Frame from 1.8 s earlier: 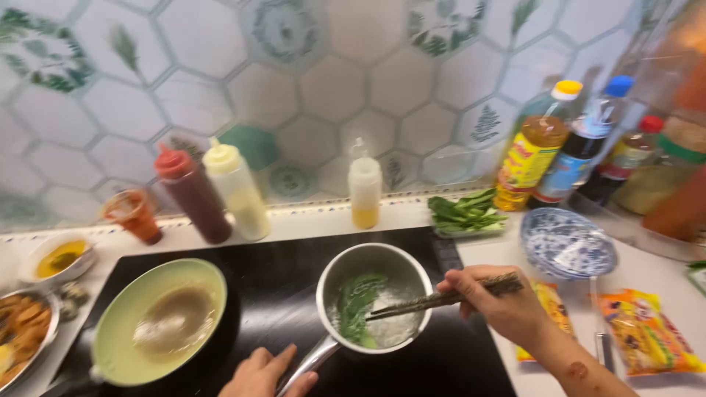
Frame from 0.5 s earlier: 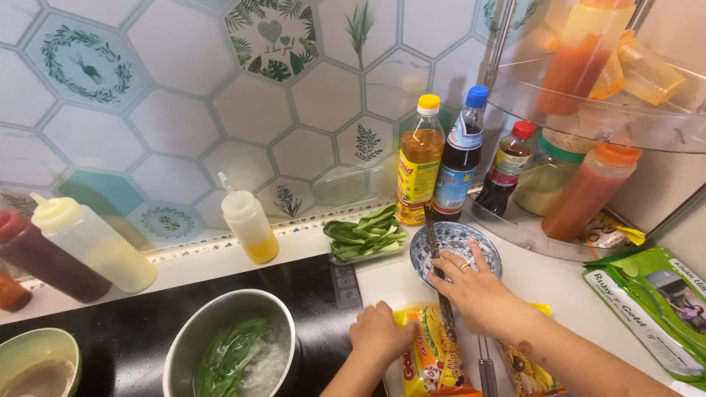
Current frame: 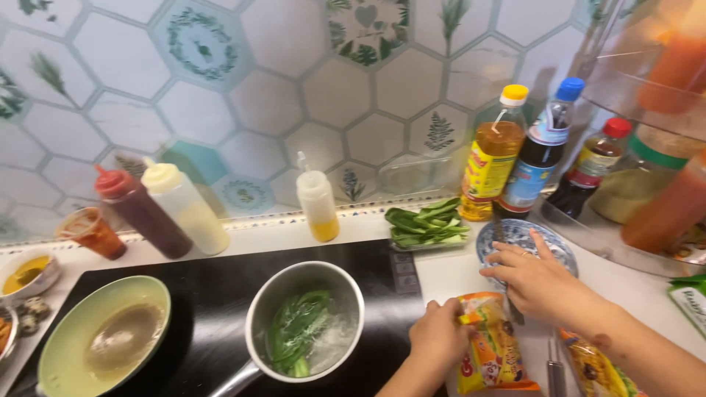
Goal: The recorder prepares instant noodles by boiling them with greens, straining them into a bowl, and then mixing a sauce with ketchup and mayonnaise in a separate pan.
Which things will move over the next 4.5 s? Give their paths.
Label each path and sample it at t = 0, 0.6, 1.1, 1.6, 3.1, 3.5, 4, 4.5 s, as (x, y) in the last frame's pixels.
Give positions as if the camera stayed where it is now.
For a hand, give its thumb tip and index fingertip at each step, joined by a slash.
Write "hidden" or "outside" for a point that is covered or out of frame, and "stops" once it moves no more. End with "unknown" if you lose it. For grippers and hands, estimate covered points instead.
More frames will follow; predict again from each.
dark wooden chopstick: (505, 270) (423, 333) (423, 333) (423, 333) (423, 333) (423, 333) (423, 333) (512, 271)
dark wooden chopstick: (510, 270) (426, 335) (426, 335) (426, 335) (426, 335) (426, 335) (426, 335) (517, 271)
yellow-orange instant noodle packet: (490, 344) (403, 318) (169, 312) (157, 294) (191, 288) (159, 279) (410, 288) (466, 348)
instant noodle block: hidden hidden hidden hidden (329, 259) (333, 342) (309, 344) (309, 344)
left hand: (474, 331)/(460, 314) (389, 291)/(366, 254) (196, 272)/(274, 261) (176, 259)/(244, 249) (181, 262)/(222, 261) (141, 261)/(205, 253) (360, 293)/(353, 257) (450, 345)/(418, 322)
right hand: (513, 284)/(481, 270) (412, 280)/(421, 261) (243, 280)/(236, 264) (253, 274)/(258, 249) (337, 258)/(335, 235) (326, 325)/(314, 297) (444, 288)/(434, 251) (531, 308)/(497, 290)

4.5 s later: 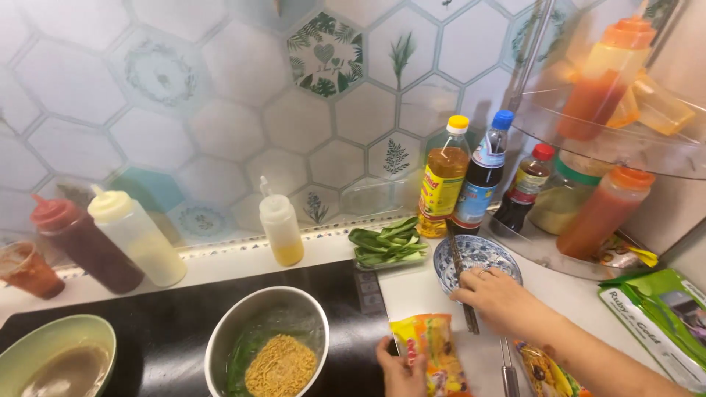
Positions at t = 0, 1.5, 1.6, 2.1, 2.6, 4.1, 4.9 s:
dark wooden chopstick: (460, 276) outside outside outside (233, 389) outside (259, 328)
dark wooden chopstick: (464, 276) outside outside outside outside outside (257, 336)
yellow-orange instant noodle packet: (431, 355) outside stops
instant noodle block: (280, 367) (318, 342) (321, 339) (315, 340) (318, 328) (301, 332) (317, 323)
left hand: (419, 355)/(387, 336) outside/(220, 386) outside/(210, 386) outside outside outside/(210, 396) outside
right hand: (485, 311)/(455, 297) (321, 367)/(316, 358) (336, 359)/(328, 346) (341, 348)/(333, 341) (340, 334)/(346, 330) (320, 358)/(313, 339) (355, 256)/(351, 288)

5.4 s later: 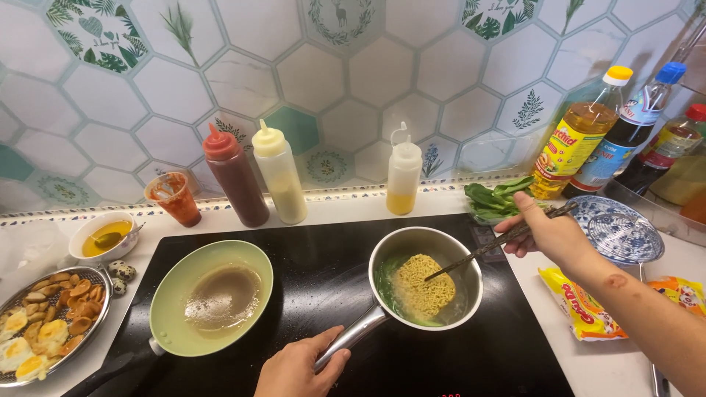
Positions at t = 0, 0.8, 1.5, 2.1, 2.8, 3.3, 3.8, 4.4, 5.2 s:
dark wooden chopstick: (499, 240) (486, 280) (491, 280) (483, 262) (480, 279) (481, 284) (490, 300) (470, 324) (502, 248)
dark wooden chopstick: (499, 245) (486, 288) (491, 290) (483, 272) (480, 289) (482, 292) (494, 314) (475, 333) (502, 252)
right hand: (522, 192)/(502, 232) (471, 288)/(470, 281) (479, 280)/(481, 273) (469, 263)/(473, 261) (468, 273)/(471, 271) (469, 285)/(468, 279) (482, 314)/(478, 305) (453, 350)/(464, 338) (520, 203)/(503, 240)

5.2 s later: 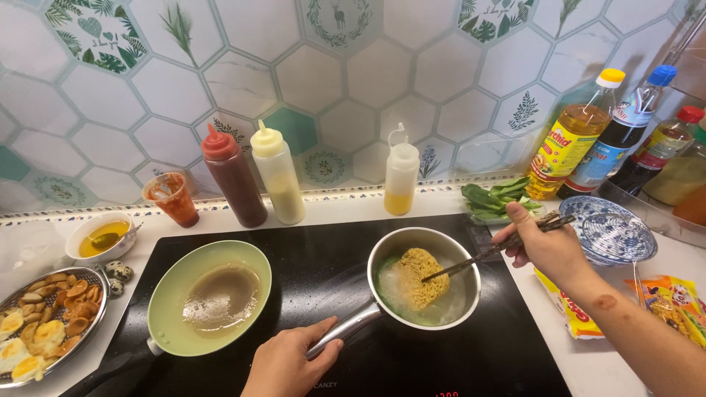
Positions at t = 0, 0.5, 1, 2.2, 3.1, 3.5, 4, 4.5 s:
dark wooden chopstick: (499, 246) (474, 283) (483, 271) (476, 276) (480, 266) (476, 276) (505, 284) (484, 295)
dark wooden chopstick: (499, 250) (474, 291) (483, 281) (476, 284) (480, 272) (476, 282) (508, 299) (488, 312)
instant noodle block: (422, 277) (423, 288) (425, 290) (423, 282) (427, 284) (425, 284) (423, 291) (422, 294)
right hand: (517, 202)/(500, 239) (461, 294)/(457, 282) (464, 278)/(468, 269) (456, 280)/(462, 271) (467, 264)/(468, 258) (465, 285)/(462, 272) (495, 309)/(489, 298) (473, 311)/(468, 305)

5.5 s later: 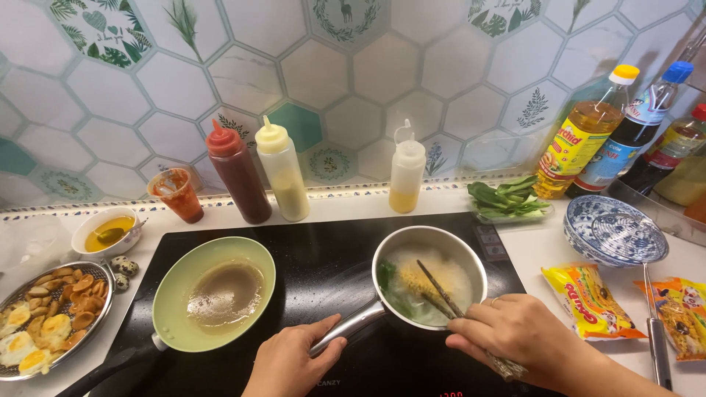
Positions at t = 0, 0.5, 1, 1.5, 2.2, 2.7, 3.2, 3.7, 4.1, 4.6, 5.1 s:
dark wooden chopstick: (466, 318) (472, 281) (500, 248) (506, 244) (481, 295) (493, 275) (480, 279) (467, 260) (468, 267) (478, 285) (498, 271)
dark wooden chopstick: (466, 329) (472, 290) (500, 253) (506, 248) (481, 301) (490, 282) (482, 288) (472, 269) (442, 274) (412, 266) (402, 254)
instant noodle block: (426, 279) (425, 275) (430, 275) (441, 273) (445, 282) (439, 299) (426, 297) (420, 290) (432, 307) (435, 304) (443, 293)
left hand: (339, 344)/(336, 313) (340, 344)/(337, 315) (340, 343)/(337, 314) (341, 342)/(338, 314) (341, 342)/(338, 314) (340, 341)/(337, 313) (339, 342)/(336, 313) (356, 331)/(346, 296) (440, 289)/(439, 278) (422, 277)/(419, 271) (408, 267)/(406, 261)
right hand: (453, 348)/(460, 334) (456, 289)/(464, 288) (525, 213)/(507, 240) (514, 220)/(506, 236) (463, 308)/(466, 296) (478, 274)/(480, 273) (464, 270)/(474, 278) (458, 246)/(459, 248) (436, 271)/(455, 257) (460, 276)/(483, 275) (482, 256)/(508, 264)

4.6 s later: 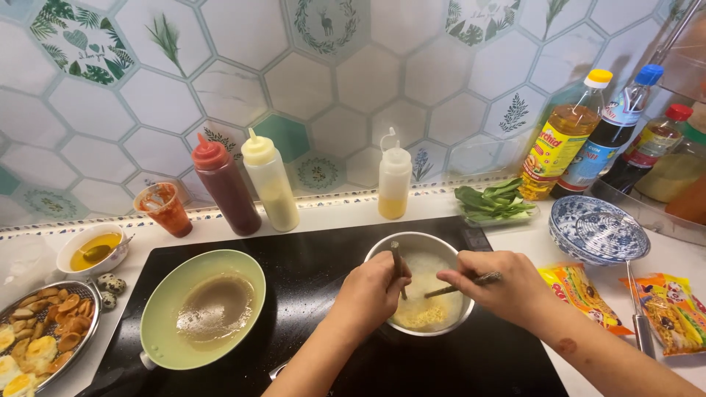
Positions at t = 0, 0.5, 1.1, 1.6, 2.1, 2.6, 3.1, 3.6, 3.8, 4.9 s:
dark wooden chopstick: (463, 286) (482, 272) (485, 275) (463, 271) (484, 268) (473, 282) (462, 281) (489, 298) (492, 289) (468, 304)
dark wooden chopstick: (398, 270) (388, 259) (404, 269) (412, 262) (394, 259) (417, 272) (461, 302) (485, 307) (492, 293) (469, 312)
instant noodle block: (422, 307) (429, 296) (425, 299) (430, 302) (429, 299) (425, 305) (424, 313) (416, 306) (413, 303) (408, 294)
left hand: (408, 280)/(405, 275) (394, 271)/(392, 265) (407, 280)/(404, 274) (417, 265)/(415, 260) (398, 266)/(398, 265) (422, 285)/(422, 282) (421, 310)/(416, 281) (339, 340)/(330, 337) stops
right hand: (445, 278)/(467, 276) (465, 257)/(490, 264) (468, 256)/(497, 265) (454, 252)/(477, 259) (470, 251)/(496, 257) (457, 264)/(479, 276) (454, 282)/(444, 273) (480, 293)/(472, 296) (511, 264)/(490, 286) (466, 308)/(461, 302)

